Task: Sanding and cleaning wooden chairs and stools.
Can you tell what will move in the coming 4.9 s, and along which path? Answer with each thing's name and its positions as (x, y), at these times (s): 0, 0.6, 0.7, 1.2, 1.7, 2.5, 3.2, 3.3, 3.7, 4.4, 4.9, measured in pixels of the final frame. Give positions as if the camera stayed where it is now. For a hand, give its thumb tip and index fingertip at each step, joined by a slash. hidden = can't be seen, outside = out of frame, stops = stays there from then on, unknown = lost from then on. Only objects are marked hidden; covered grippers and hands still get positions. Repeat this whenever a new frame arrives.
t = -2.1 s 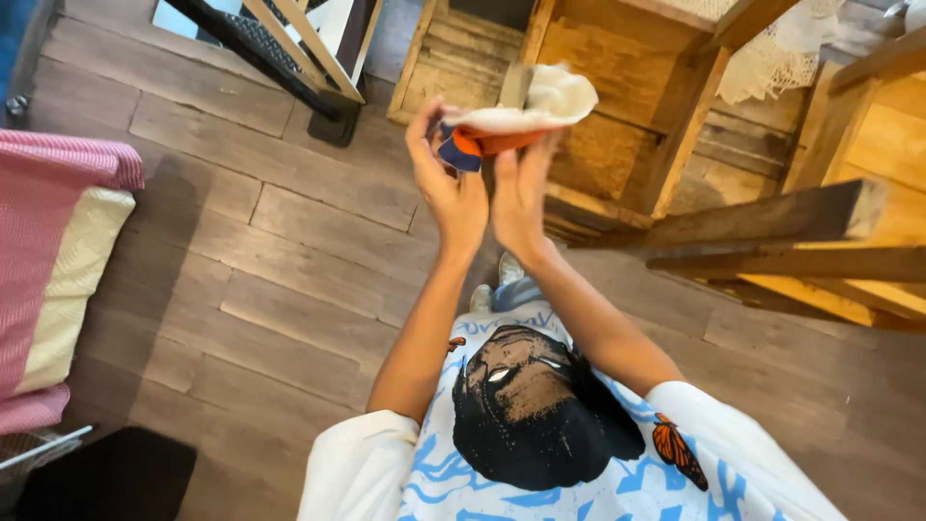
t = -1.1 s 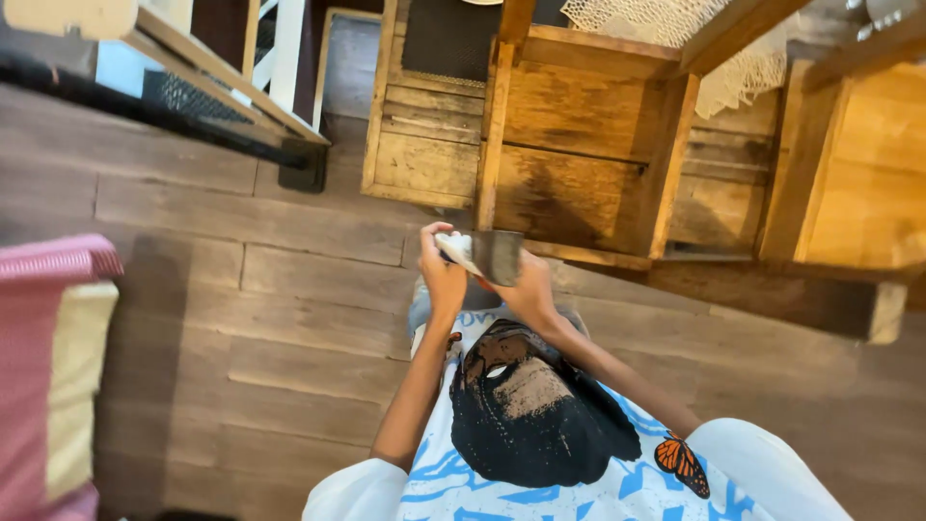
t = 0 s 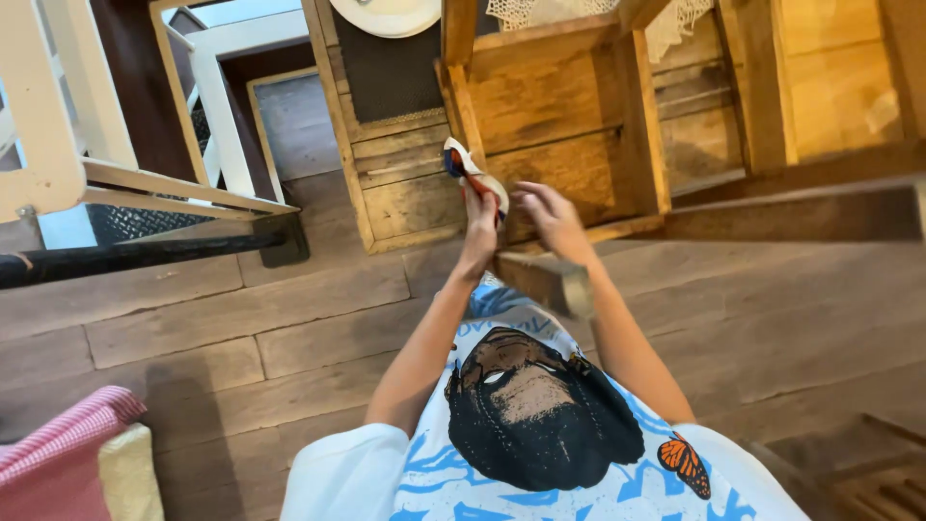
round orange and white cleaning rag: (475, 175) (443, 100) (443, 132) (435, 158) (425, 77) outside outside (443, 29) (450, 120) (526, 86) outside
left hand: (488, 188)/(469, 169) (455, 125)/(437, 110) (460, 149)/(441, 134) (438, 158)/(444, 158) (417, 93)/(404, 73) outside outside (433, 32)/(430, 23) (441, 120)/(449, 111) (506, 109)/(522, 81) outside
right hand: (530, 194)/(520, 186) (484, 174)/(475, 150) (481, 172)/(470, 149) (465, 129)/(460, 117) (459, 91)/(456, 81) outside (459, 2)/outside (463, 38)/(461, 32) (469, 105)/(468, 98) (543, 83)/(549, 52) outside

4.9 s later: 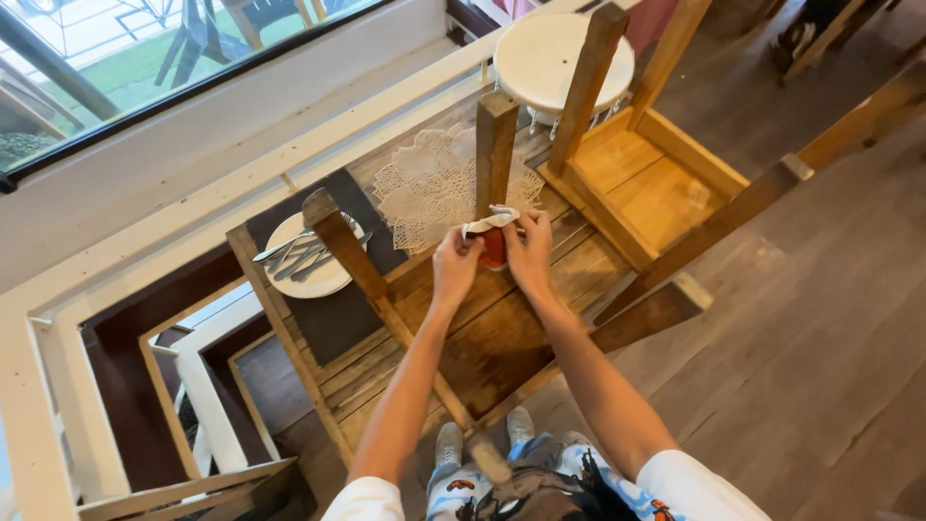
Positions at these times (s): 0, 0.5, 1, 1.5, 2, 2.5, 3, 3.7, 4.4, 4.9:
round orange and white cleaning rag: (492, 236) (496, 117) (495, 190) (496, 212) (448, 232) (441, 245) (406, 309) (342, 392) (334, 390) (334, 390)
left hand: (480, 239)/(474, 227) (496, 134)/(469, 99) (487, 190)/(495, 176) (485, 220)/(486, 210) (439, 320)/(426, 302) (430, 339)/(425, 325) (416, 345)/(384, 322) (367, 372)/(339, 352) (415, 358)/(372, 324) (424, 392)/(385, 365)
right hand: (504, 223)/(506, 212) (496, 129)/(533, 97) (483, 196)/(518, 173) (499, 205)/(514, 185) (445, 230)/(436, 215) (432, 245)/(439, 241) (404, 307)/(400, 300) (410, 367)/(404, 362) (467, 439)/(431, 471) (476, 462)/(474, 430)

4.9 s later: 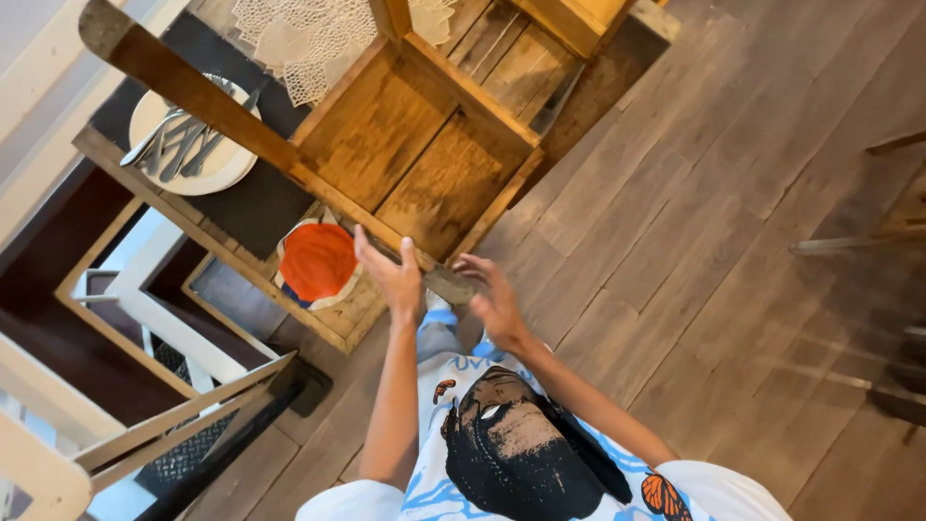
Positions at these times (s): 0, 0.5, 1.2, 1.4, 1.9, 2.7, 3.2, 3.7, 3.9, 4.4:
dark-stained wooden chair: (415, 156) (429, 170) (428, 189) (437, 200) (527, 261) (609, 341) (584, 334) (580, 299) (582, 291) (574, 292)
left hand: (405, 241)/(356, 227) (328, 174)/(273, 172) (322, 192)/(313, 189) (339, 208)/(326, 211) (471, 275)/(445, 269) (586, 343)/(563, 329) (552, 286)/(530, 278) (545, 250)/(531, 246) (541, 243)/(524, 238) (537, 252)/(515, 246)
right hand: (470, 285)/(462, 259) (461, 307)/(465, 269) (514, 330)/(503, 299) (550, 334)/(534, 307) (717, 370)/(680, 338) (721, 406)/(696, 408) (668, 356)/(674, 352) (643, 308)/(665, 297) (633, 292)/(669, 278) (629, 274)/(652, 263)

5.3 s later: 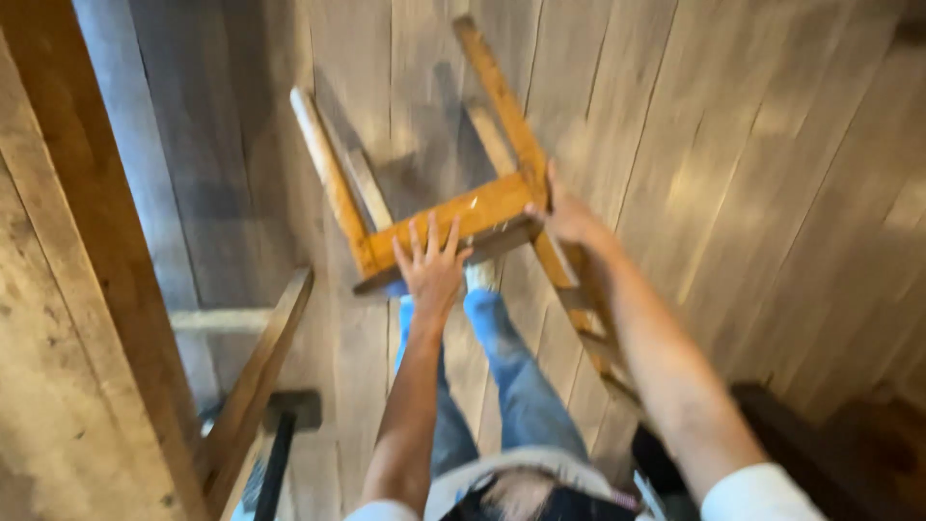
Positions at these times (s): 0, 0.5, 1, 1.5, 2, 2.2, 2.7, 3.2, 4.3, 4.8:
dark-stained wooden chair: (456, 232) (459, 208) (454, 236) (456, 264) (460, 273) (460, 259) (462, 241) (458, 249) (345, 478) (348, 505)
left hand: (473, 247)/(457, 215) (450, 240)/(431, 180) (433, 268)/(426, 218) (439, 287)/(444, 238) (444, 301)/(451, 230) (456, 275)/(453, 222) (446, 224)/(437, 183) (466, 236)/(430, 182) outside outside
right hand: (526, 206)/(554, 156) (516, 184)/(539, 137) (517, 224)/(538, 212) (531, 301)/(557, 239) (542, 283)/(556, 222) (551, 255)/(568, 196) (566, 242)/(583, 195) (638, 324)/(623, 234) (583, 385)/(580, 364) (609, 417)/(623, 376)

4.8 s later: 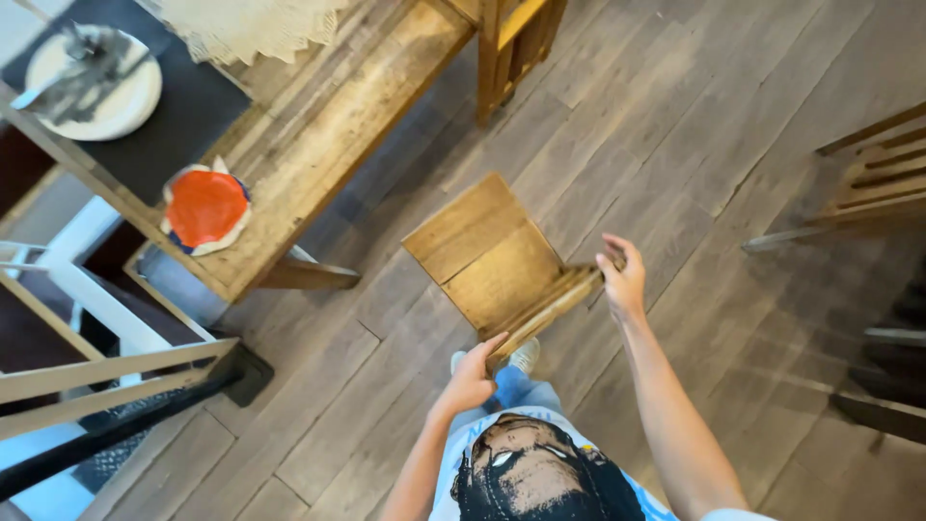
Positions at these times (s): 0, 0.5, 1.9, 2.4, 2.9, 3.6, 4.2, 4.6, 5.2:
dark-stained wooden chair: (489, 260) (478, 273) (504, 223) (386, 191) (296, 177) (307, 167) (310, 196) (298, 202) (316, 188)
left hand: (491, 379)/(504, 329) (472, 357)/(463, 318) (430, 292)/(443, 306) (340, 269)/(358, 286) (297, 272)/(319, 280) (296, 270)/(291, 266) (272, 296)/(254, 309) (266, 295)/(250, 293) (306, 265)/(287, 276)
right hand: (599, 255)/(608, 234) (593, 288)/(604, 263) (574, 214)/(570, 233) (486, 170)/(495, 189) (406, 144)/(418, 159) (402, 142)/(396, 130) (395, 178)/(403, 166) (381, 173)/(394, 157) (402, 116)/(424, 104)

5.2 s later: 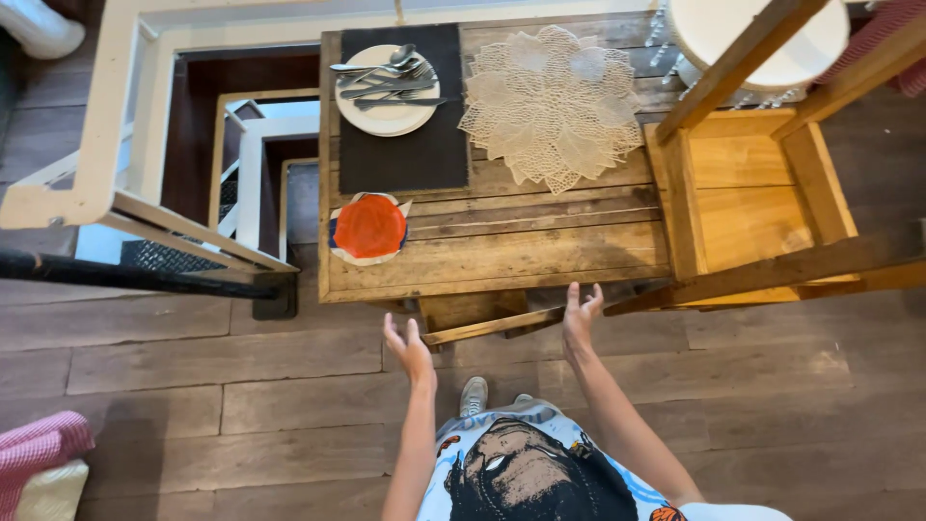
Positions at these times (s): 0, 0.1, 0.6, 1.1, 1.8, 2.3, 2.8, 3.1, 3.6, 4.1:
round orange and white cleaning rag: (369, 229) (369, 229) (369, 229) (369, 229) (369, 229) (369, 229) (396, 228) (431, 247) (519, 342) (628, 421)
dark-stained wooden chair: (477, 311) (473, 311) (474, 307) (478, 299) (483, 293) stops
left hand: (410, 322)/(390, 313) (401, 320)/(373, 315) (398, 307)/(388, 294) (400, 286)/(366, 279) (401, 281)/(367, 278) (409, 265)/(390, 237) (391, 240)/(393, 221) (399, 246)/(409, 228) (500, 322)/(527, 307) (638, 413)/(661, 409)
right hand: (576, 283)/(598, 283) (565, 288)/(589, 287) (566, 289)/(577, 288) (561, 274)/(577, 267) (559, 263)/(592, 261) (547, 243)/(582, 222) (447, 257)/(467, 233) (445, 266)/(476, 235) (519, 356)/(522, 344) (634, 430)/(641, 411)

